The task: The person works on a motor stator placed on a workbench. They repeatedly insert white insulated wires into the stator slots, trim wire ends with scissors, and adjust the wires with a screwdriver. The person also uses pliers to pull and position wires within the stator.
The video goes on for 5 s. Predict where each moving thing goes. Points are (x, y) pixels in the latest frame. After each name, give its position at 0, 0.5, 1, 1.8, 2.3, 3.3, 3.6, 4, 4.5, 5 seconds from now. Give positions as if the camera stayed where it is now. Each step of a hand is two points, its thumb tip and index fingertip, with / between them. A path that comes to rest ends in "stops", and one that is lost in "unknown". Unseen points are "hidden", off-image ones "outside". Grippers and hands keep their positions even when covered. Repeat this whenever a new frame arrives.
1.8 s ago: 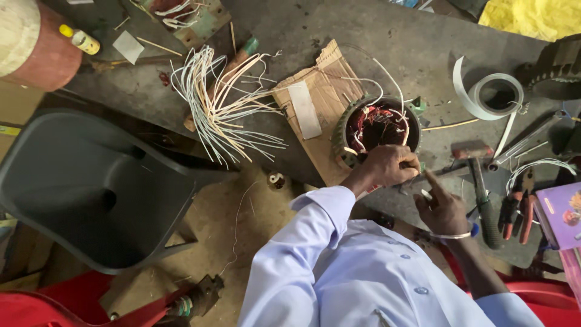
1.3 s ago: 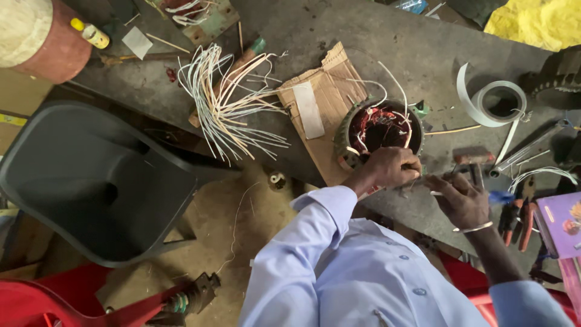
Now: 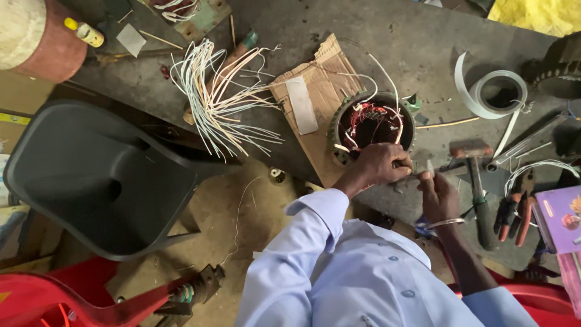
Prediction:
blue-handled scissors: (428, 200) (435, 200) (470, 160) (470, 212) (426, 211) (491, 169) (484, 146) (461, 184) (441, 207) (457, 194)
right hand: (424, 174)/(422, 179) (436, 169)/(426, 176) (426, 182)/(435, 167) (450, 188)/(449, 165) (426, 183)/(418, 169) (437, 185)/(442, 175) (430, 171)/(427, 170) (420, 178)/(425, 172) (425, 167)/(423, 181) (464, 152)/(456, 154)

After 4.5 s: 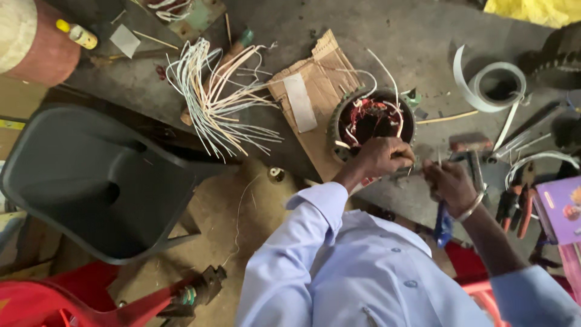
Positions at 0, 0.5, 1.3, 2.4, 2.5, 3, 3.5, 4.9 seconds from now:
blue-handled scissors: (442, 202) (457, 188) (452, 167) (408, 211) (420, 214) (435, 225) (440, 229) (494, 180)
right hand: (425, 161)/(423, 176) (464, 146)/(456, 148) (415, 173)/(426, 169) (417, 177)/(412, 178) (432, 176)/(429, 181) (446, 183)/(444, 184) (450, 185)/(446, 184) (439, 179)/(449, 172)

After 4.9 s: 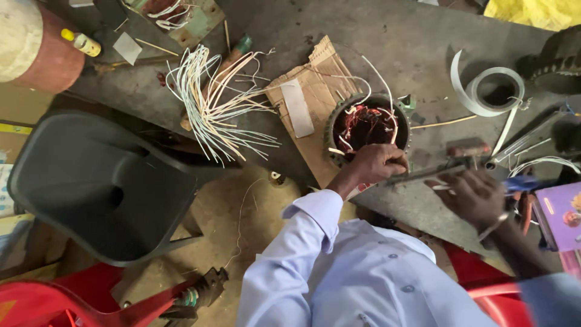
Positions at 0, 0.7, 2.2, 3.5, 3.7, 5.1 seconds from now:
blue-handled scissors: (490, 186) (449, 206) (439, 209) (492, 259) (457, 240) (495, 168)
left hand: (402, 172)/(404, 167) (406, 168)/(407, 162) (405, 172)/(407, 168) (413, 165)/(405, 163) (400, 173)/(402, 167) (393, 176)/(396, 170)
right hand: (436, 185)/(445, 178) (426, 179)/(423, 168) (434, 176)/(433, 186) (481, 228)/(477, 221) (444, 209)/(446, 193) (436, 188)/(432, 185)

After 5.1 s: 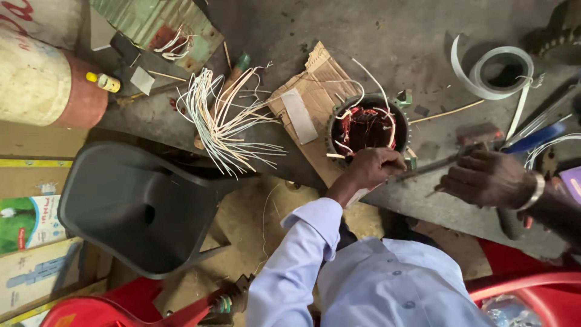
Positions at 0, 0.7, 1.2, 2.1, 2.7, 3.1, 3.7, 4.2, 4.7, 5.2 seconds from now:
blue-handled scissors: (504, 154) (535, 194) outside hidden hidden hidden hidden hidden hidden hidden
red-handled scissors: hidden hidden hidden hidden outside outside (512, 181) (405, 170) (429, 219) (393, 191)
left hand: (400, 173)/(403, 166) (378, 163)/(380, 157) (366, 182)/(362, 171) (318, 203)/(316, 200) (293, 181)/(293, 175) (295, 213)/(293, 209) (317, 166)/(316, 153) (357, 185)/(367, 180) (365, 173)/(372, 171) (368, 175)/(373, 172)
right hand: (444, 181)/(439, 178) (507, 185)/(518, 177) (572, 251)/(574, 236) (495, 254)/(499, 242) outside outside unknown

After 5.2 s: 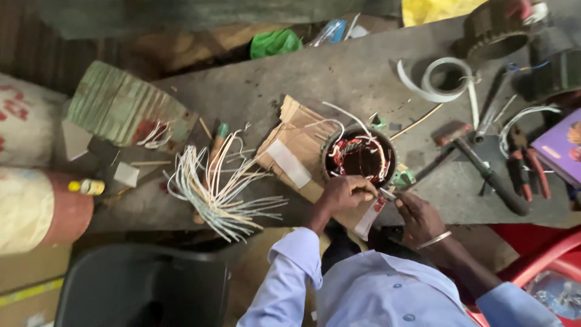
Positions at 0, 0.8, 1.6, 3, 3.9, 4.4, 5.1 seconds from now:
red-handled scissors: (399, 205) (402, 225) (407, 165) (388, 219) (402, 257) (408, 261) (432, 257)
left hand: (371, 198)/(375, 193) (366, 206)/(369, 202) (354, 203)/(358, 196) (364, 203)/(371, 199) (369, 200)/(373, 196) stops
right hand: (397, 203)/(396, 200) (372, 221)/(384, 214) (369, 217)/(371, 200) (378, 215)/(382, 216) (391, 232)/(393, 210) (401, 231)/(404, 209) (440, 230)/(441, 220)

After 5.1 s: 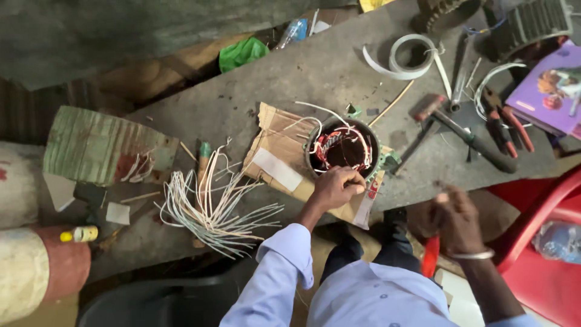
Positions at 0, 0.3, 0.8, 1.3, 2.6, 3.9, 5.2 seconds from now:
red-handled scissors: (435, 232) (377, 230) (375, 216) (400, 199) outside (464, 216) (367, 221)
left hand: (361, 188)/(362, 185) (362, 189)/(362, 185) (367, 189)/(366, 185) (369, 192)/(372, 184) (346, 182)/(346, 178) (351, 180)/(350, 175) (359, 187)/(360, 182)
right hand: (437, 204)/(436, 193) (377, 198)/(376, 206) (380, 196)/(377, 193) (381, 199)/(390, 195) outside (451, 187)/(441, 173) (376, 203)/(373, 189)

